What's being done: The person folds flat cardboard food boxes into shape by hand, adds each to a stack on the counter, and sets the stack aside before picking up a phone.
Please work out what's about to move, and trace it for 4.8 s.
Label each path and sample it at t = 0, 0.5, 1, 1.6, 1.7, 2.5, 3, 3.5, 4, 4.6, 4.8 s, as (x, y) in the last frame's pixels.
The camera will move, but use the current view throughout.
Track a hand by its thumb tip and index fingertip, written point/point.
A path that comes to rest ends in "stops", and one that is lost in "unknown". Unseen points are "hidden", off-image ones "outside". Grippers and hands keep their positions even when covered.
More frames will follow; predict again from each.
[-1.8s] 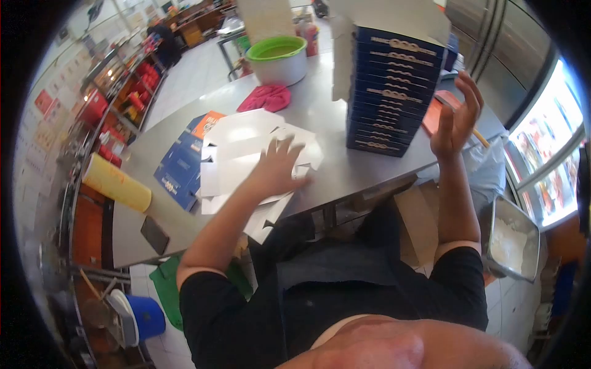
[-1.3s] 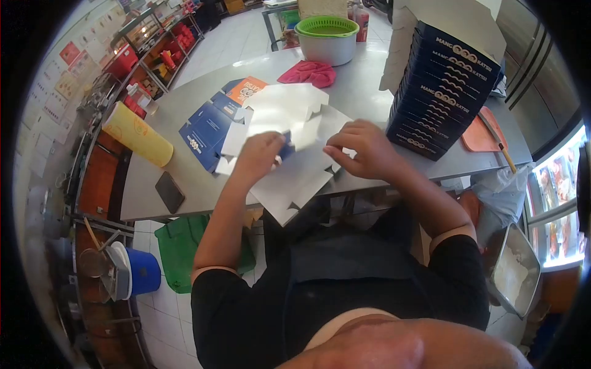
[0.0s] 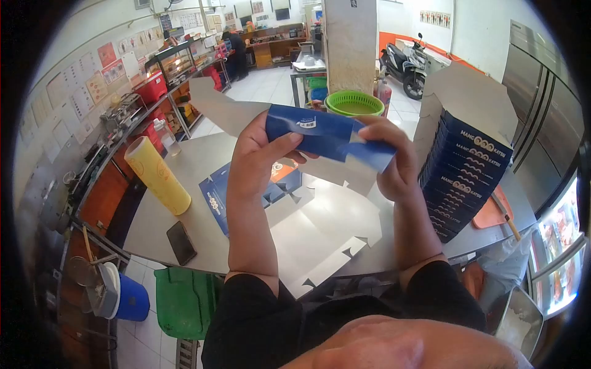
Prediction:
blue cardboard food box: (309, 137) (322, 145) (315, 132) (336, 113) (335, 124) (337, 112) (351, 115) (344, 99) (295, 102) (344, 123) (347, 129)
left hand: (297, 133)/(299, 117) (307, 131)/(313, 113) (309, 127)/(305, 111) (336, 126)/(342, 113) (325, 119)/(329, 109) (323, 133)/(312, 110) (326, 139)/(340, 129) (330, 125)/(320, 89) (308, 123)/(226, 90) (349, 169)/(352, 123) (355, 163)/(353, 122)
right hand: (385, 149)/(363, 127) (402, 111)/(384, 102) (353, 171)/(341, 153) (350, 139)/(357, 108) (350, 158)/(351, 116) (382, 101)/(378, 100) (359, 118)/(358, 110) (378, 110)/(369, 115) (368, 115)/(358, 115) (366, 136)/(366, 117) (362, 143)/(349, 136)

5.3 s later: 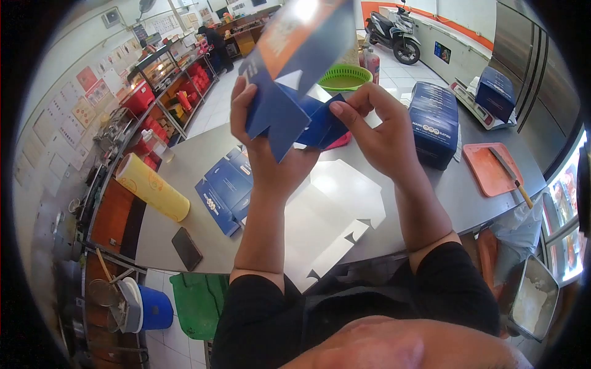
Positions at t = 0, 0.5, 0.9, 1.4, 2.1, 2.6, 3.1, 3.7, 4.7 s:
blue cardboard food box: (295, 92) (312, 97) (353, 128) (344, 152) (349, 145) (319, 132) (316, 131) (313, 127) (319, 188)
left hand: (322, 131)/(293, 99) (332, 136)/(325, 103) (343, 176)/(359, 147) (344, 201)/(359, 158) (327, 184)/(335, 146) (306, 162)/(309, 118) (301, 171)/(296, 121) (303, 168)/(293, 119) (305, 254)/(287, 214)
right hand: (333, 111)/(346, 113) (333, 119)/(334, 118) (371, 104)/(369, 104) (364, 138)/(377, 133) (400, 212)/(396, 210) (425, 353)/(424, 338) (428, 324)/(427, 318) (411, 316)/(411, 313) outside

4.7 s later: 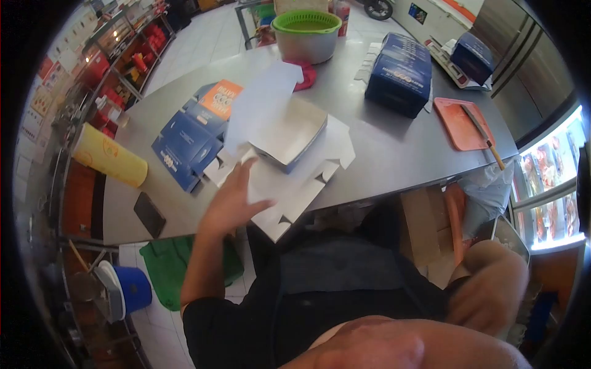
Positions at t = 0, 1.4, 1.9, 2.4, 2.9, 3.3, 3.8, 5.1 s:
stack of nested blue food boxes: (400, 74) (400, 74) (400, 74) (400, 74) (400, 74) (400, 74) (400, 74) (415, 80)
left hand: (272, 202)/(250, 159) (312, 305)/(350, 278) (311, 305)/(336, 280) (320, 308)/(332, 284) (270, 302)/(259, 277) (268, 282)/(272, 279) (280, 259)/(284, 257) (265, 216)/(261, 211)

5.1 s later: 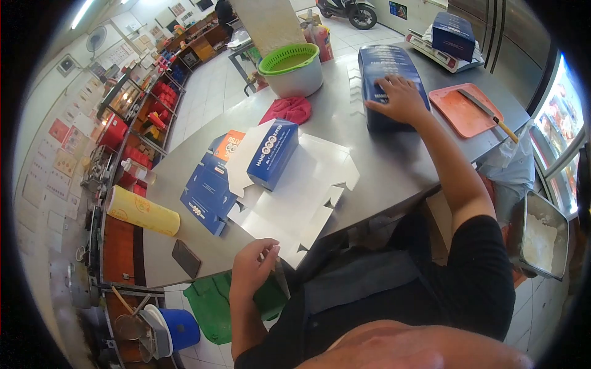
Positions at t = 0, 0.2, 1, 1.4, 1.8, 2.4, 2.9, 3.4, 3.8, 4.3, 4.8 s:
blue cardboard food box: (268, 155) (268, 155) (263, 147) (266, 111) (305, 84) (410, 12) (476, 45) (437, 33) (407, 28) (372, 25) (389, 31)
stack of nested blue food boxes: (392, 85) (387, 104) (389, 124) (395, 127) (399, 126) (428, 117) (445, 137) (430, 127) (426, 125) stops
left hand: (277, 249)/(274, 244) (259, 225)/(252, 214) (255, 166)/(260, 174) (261, 133)/(265, 133) (318, 90)/(315, 87) (419, 35)/(408, 19) (468, 53)/(465, 37) (435, 74)/(429, 49) unknown
right hand: (370, 104)/(380, 81) (399, 134)/(401, 110) (405, 144)/(415, 111) (407, 142)/(417, 112) (416, 130)/(425, 110) (444, 141)/(453, 127) (481, 43)/(495, 23) outside unknown

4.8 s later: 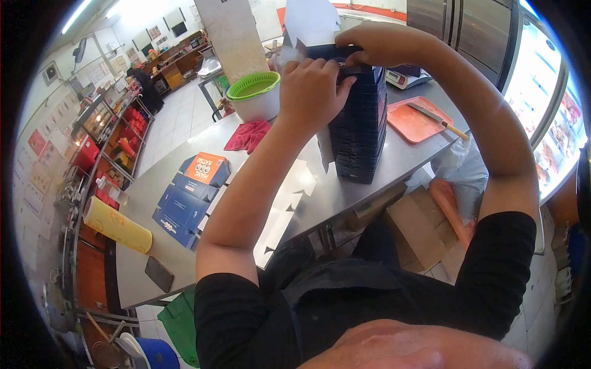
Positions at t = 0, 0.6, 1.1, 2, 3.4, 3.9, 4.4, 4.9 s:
blue cardboard food box: (331, 54) (346, 52) (357, 54) (335, 66) (347, 62) stops
stack of nested blue food boxes: (360, 122) (360, 121) (361, 120) (345, 118) stops
left hand: (349, 80)/(334, 75) (351, 84)/(342, 65) (358, 102)/(341, 58) (350, 168)/(315, 134) unknown
right hand: (351, 61)/(342, 47) (346, 41)/(351, 36) (387, 40)/(375, 46) (370, 163)/(383, 131) (378, 139)/(381, 131) (381, 131)/(381, 126) (383, 122)/(382, 123) (387, 113)/(382, 117)

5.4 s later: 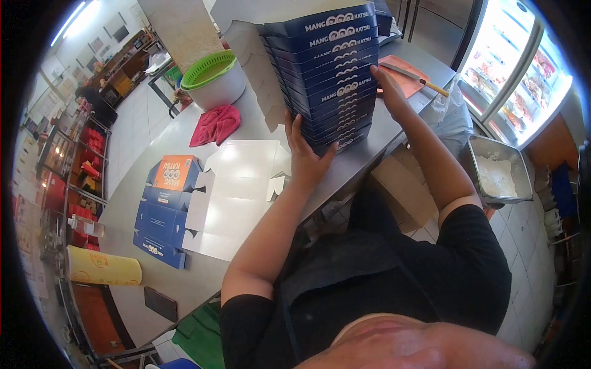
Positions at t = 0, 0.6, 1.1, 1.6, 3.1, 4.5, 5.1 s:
blue cardboard food box: (321, 23) (322, 21) (322, 21) (323, 22) (304, 23) hidden hidden
flat blue and white cardboard box blank: (235, 196) (235, 196) (235, 196) (235, 196) (235, 196) (239, 199) (169, 205)
right hand: (373, 64)/(364, 69) (378, 49)/(366, 55) (377, 38)/(366, 44) (382, 27)/(368, 35) (388, 22)/outside (394, 101)/(386, 72) (280, 259)/(239, 225)

